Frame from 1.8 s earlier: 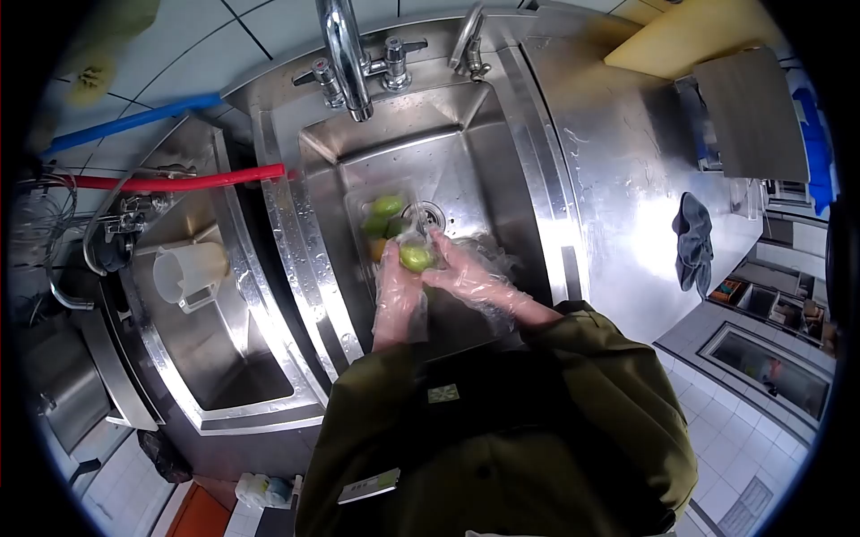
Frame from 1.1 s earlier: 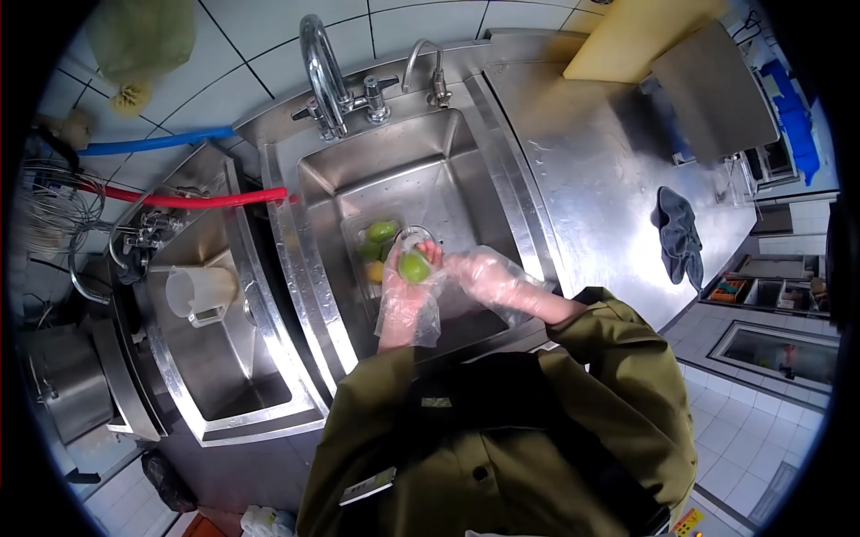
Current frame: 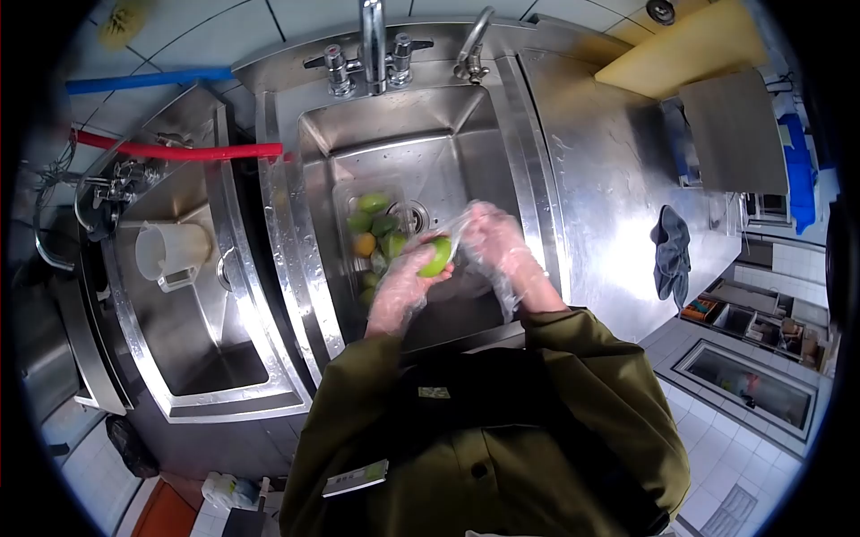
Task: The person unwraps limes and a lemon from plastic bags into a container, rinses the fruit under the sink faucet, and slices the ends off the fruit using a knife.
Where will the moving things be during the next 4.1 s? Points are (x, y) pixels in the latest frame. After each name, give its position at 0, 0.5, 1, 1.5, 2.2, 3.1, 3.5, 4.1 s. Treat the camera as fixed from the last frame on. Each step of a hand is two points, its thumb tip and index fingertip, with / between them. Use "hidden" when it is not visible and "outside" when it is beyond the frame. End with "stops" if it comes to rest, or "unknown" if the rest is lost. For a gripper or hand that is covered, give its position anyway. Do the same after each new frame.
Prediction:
yellow-green lime: hidden hidden (383, 245) (387, 249) (375, 268) (374, 269) (407, 290) (407, 290)
small green lime: hidden hidden hidden hidden hidden (383, 225) (397, 234) (399, 262)
clear plastic wrap: hidden hidden (381, 241) (396, 229) (458, 214) hidden hidden hidden
clear plastic wrap: hidden hidden hidden hidden hidden (384, 223) (399, 233) (425, 250)
left hand: (426, 246)/(439, 231) (385, 288)/(379, 272) (361, 243)/(379, 235) (371, 233)/(377, 222) (353, 254)/(379, 240) (376, 272)/(359, 262) (394, 223)/(393, 220) (385, 240)/(406, 243)
right hand: (478, 212)/(475, 211) (401, 251)/(406, 248) (389, 247)/(389, 231) (407, 220)/(404, 230) (506, 195)/(501, 201) (375, 237)/(383, 228) (408, 246)/(417, 243) (435, 242)/(430, 247)

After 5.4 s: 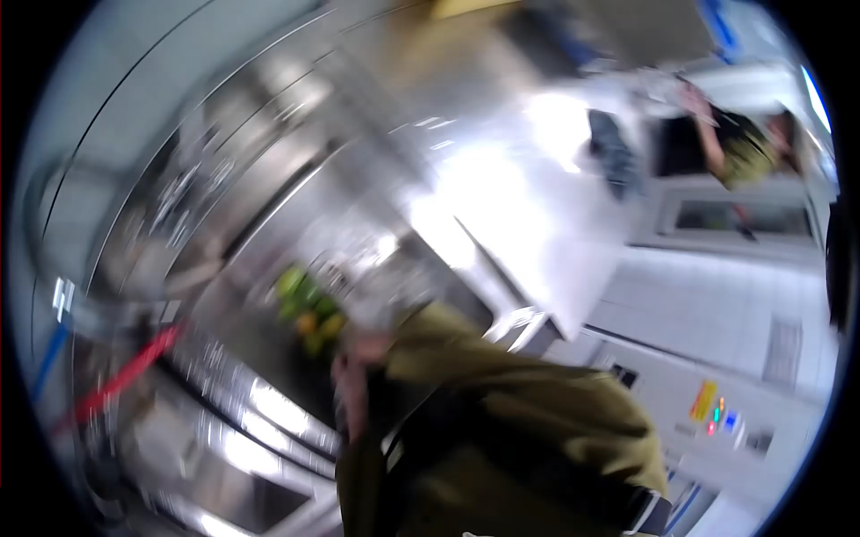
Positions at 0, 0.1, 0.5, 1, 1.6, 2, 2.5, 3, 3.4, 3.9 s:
yellow-green lime: hidden hidden hidden (301, 360) (327, 388) (351, 410) (365, 379) (375, 407) (337, 405) (350, 408)
clear plastic wrap: hidden hidden hidden (302, 360) (332, 372) (349, 370) (364, 361) (367, 391) (436, 293) hidden
left hand: (356, 358)/(351, 356) (365, 346)/(355, 345) (352, 332)/(340, 326) (294, 361)/(288, 343) (313, 386)/(309, 362) (322, 406)/(348, 385) (365, 381)/(356, 355) (339, 387)/(359, 358) (314, 409)/(320, 388) (340, 403)/(339, 394)
right hand: (348, 351)/(348, 347) (349, 340)/(350, 335) (338, 335)/(342, 331) (311, 377)/(308, 353) (347, 397)/(348, 382) (360, 332)/(347, 331) (353, 351)/(350, 355) (371, 413)/(357, 419) (405, 258)/(407, 252) (344, 368)/(337, 366)

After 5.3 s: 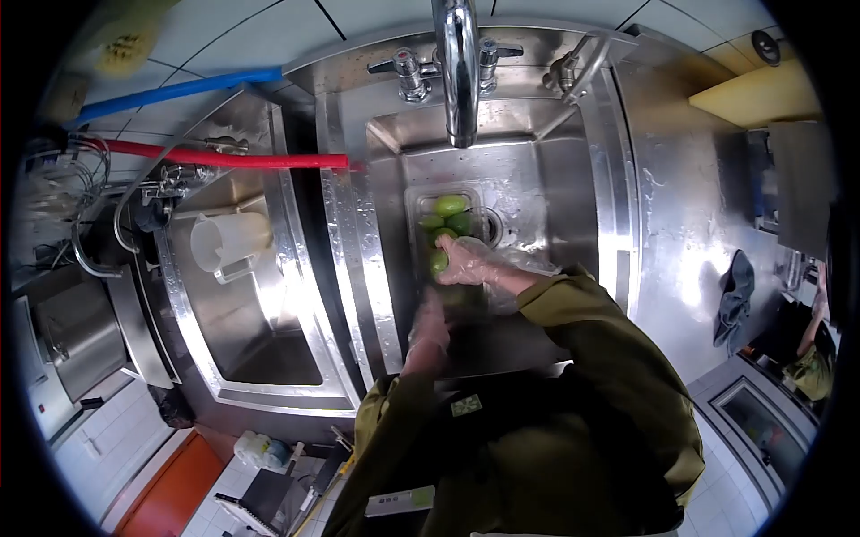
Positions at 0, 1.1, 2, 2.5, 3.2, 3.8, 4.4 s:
green lime: (441, 263) (441, 299) (479, 311) (491, 313) (456, 288) hidden hidden
clear plastic wrap: (441, 263) (454, 299) (500, 296) (525, 309) (527, 227) hidden hidden
left hand: (431, 291)/(442, 296) (457, 301)/(439, 274) (465, 313)/(458, 281) (473, 297)/(487, 281) (462, 291)/(450, 272) (462, 281)/(461, 275) (486, 250)/(477, 227)
right hand: (445, 274)/(444, 243) (472, 319)/(483, 319) (499, 340)/(504, 344) (528, 301)/(520, 311) (522, 235)/(524, 236) (451, 232)/(450, 220) (507, 268)/(512, 261)

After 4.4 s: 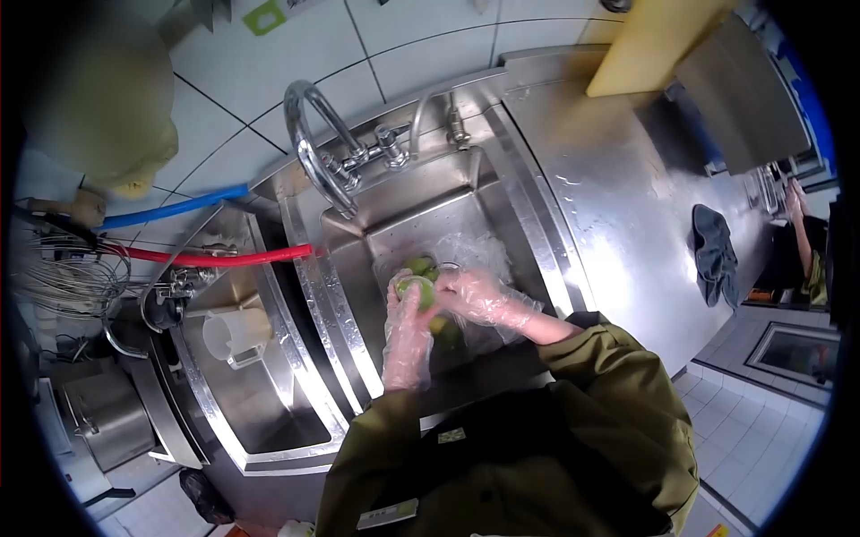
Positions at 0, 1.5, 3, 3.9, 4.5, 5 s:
dark green lime: (417, 293) (430, 362) hidden hidden hidden hidden
clear plastic wrap: (425, 290) (466, 344) hidden hidden hidden hidden
left hand: (415, 288)/(409, 273) (414, 339)/(433, 326) (391, 321)/(403, 318) (399, 324)/(401, 324) (400, 314)/(415, 303) (457, 346)/(447, 322)
right hand: (442, 299)/(445, 293) (479, 337)/(466, 328) (417, 312)/(416, 305) (401, 302)/(406, 297) (432, 336)/(431, 309) (457, 341)/(464, 337)

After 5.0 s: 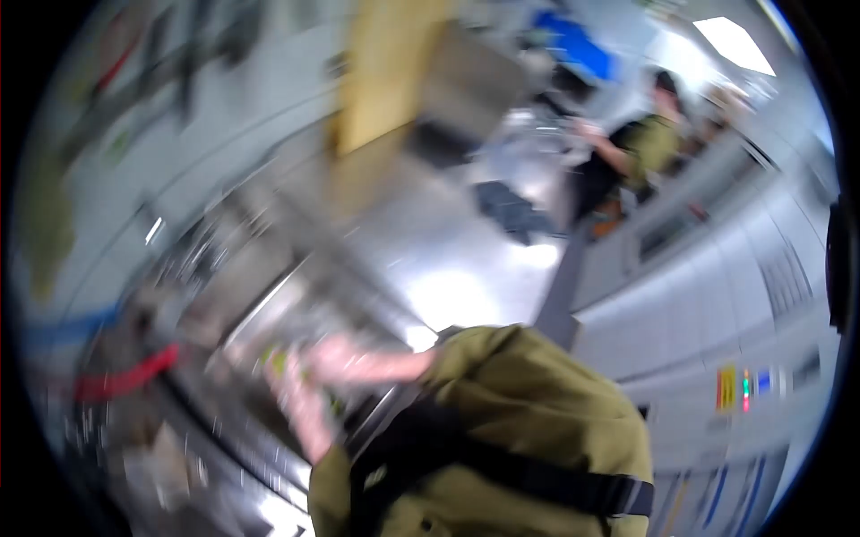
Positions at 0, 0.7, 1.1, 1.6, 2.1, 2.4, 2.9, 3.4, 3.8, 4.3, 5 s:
green lime: (278, 362) (288, 341) (277, 331) (267, 358) (280, 358) (282, 360) (276, 381) (294, 397) hidden hidden hidden
clear plastic wrap: (291, 358) (302, 337) (298, 333) (276, 346) (291, 347) (294, 356) (294, 343) (309, 312) hidden hidden hidden
left hand: (309, 368)/(291, 351) (309, 355)/(288, 335) (293, 321)/(273, 319) (243, 349)/(238, 340) (257, 347)/(255, 345) (263, 352)/(270, 342) (272, 378)/(270, 351) (296, 393)/(294, 374) (338, 415)/(318, 405) (272, 402)/(280, 398) (265, 378)/(262, 379)
right hand: (313, 371)/(317, 367) (311, 354)/(309, 341) (307, 336)/(315, 334) (311, 330)/(304, 336) (300, 340)/(307, 337) (283, 336)/(284, 337) (306, 326)/(295, 311) (297, 299)/(296, 288) (278, 366)/(280, 367) (267, 393)/(269, 390) (271, 372)/(274, 364)

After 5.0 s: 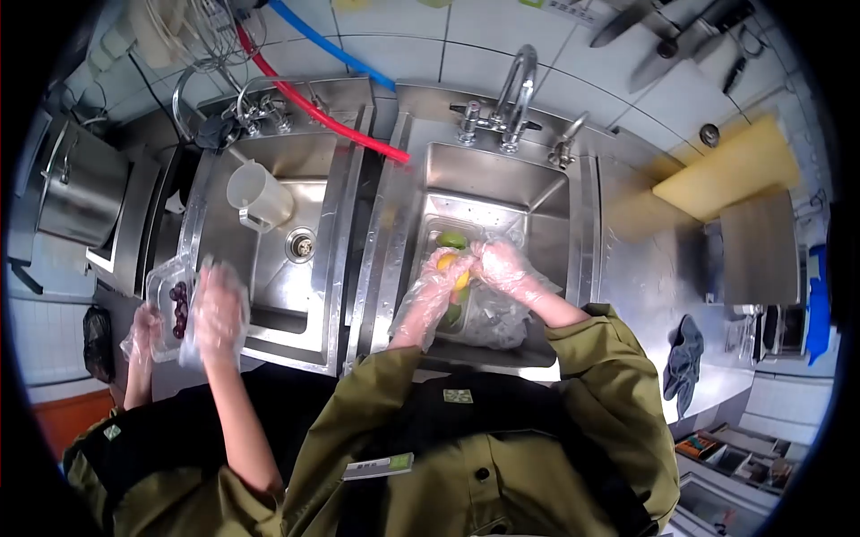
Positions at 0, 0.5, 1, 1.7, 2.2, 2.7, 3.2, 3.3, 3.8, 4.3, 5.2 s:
yellow lemon: (454, 270) (493, 287) (522, 296) (430, 272) (437, 237) stops
large light green lime: (453, 239) (453, 239) (453, 239) (453, 239) (457, 241) (463, 244) (459, 264) (459, 261) (467, 262) (474, 262) (507, 272)
clear plastic wrap: (464, 264) (507, 283) (548, 305) (520, 300) hidden hidden hidden hidden hidden hidden hidden
clear plastic wrap: hidden hidden hidden hidden hidden (461, 230) (471, 259) (473, 259) (490, 265) (503, 272) (539, 275)
left hand: (469, 259)/(460, 254) (514, 285)/(506, 277) (523, 280)/(532, 270) (422, 269)/(444, 267) (448, 294)/(449, 295) (446, 239)/(461, 239) (452, 241)/(458, 242) (445, 239)/(454, 238) (448, 248)/(465, 242) (481, 257)/(472, 244) (493, 250)/(518, 249)
right hand: (474, 260)/(481, 258) (509, 288)/(506, 290) (556, 290)/(553, 300) (529, 275)/(526, 278) (448, 240)/(449, 237) (460, 235)/(463, 231) (489, 254)/(487, 254) (494, 257)/(491, 260) (507, 271)/(500, 276) (506, 298)/(508, 302) (531, 265)/(529, 272)

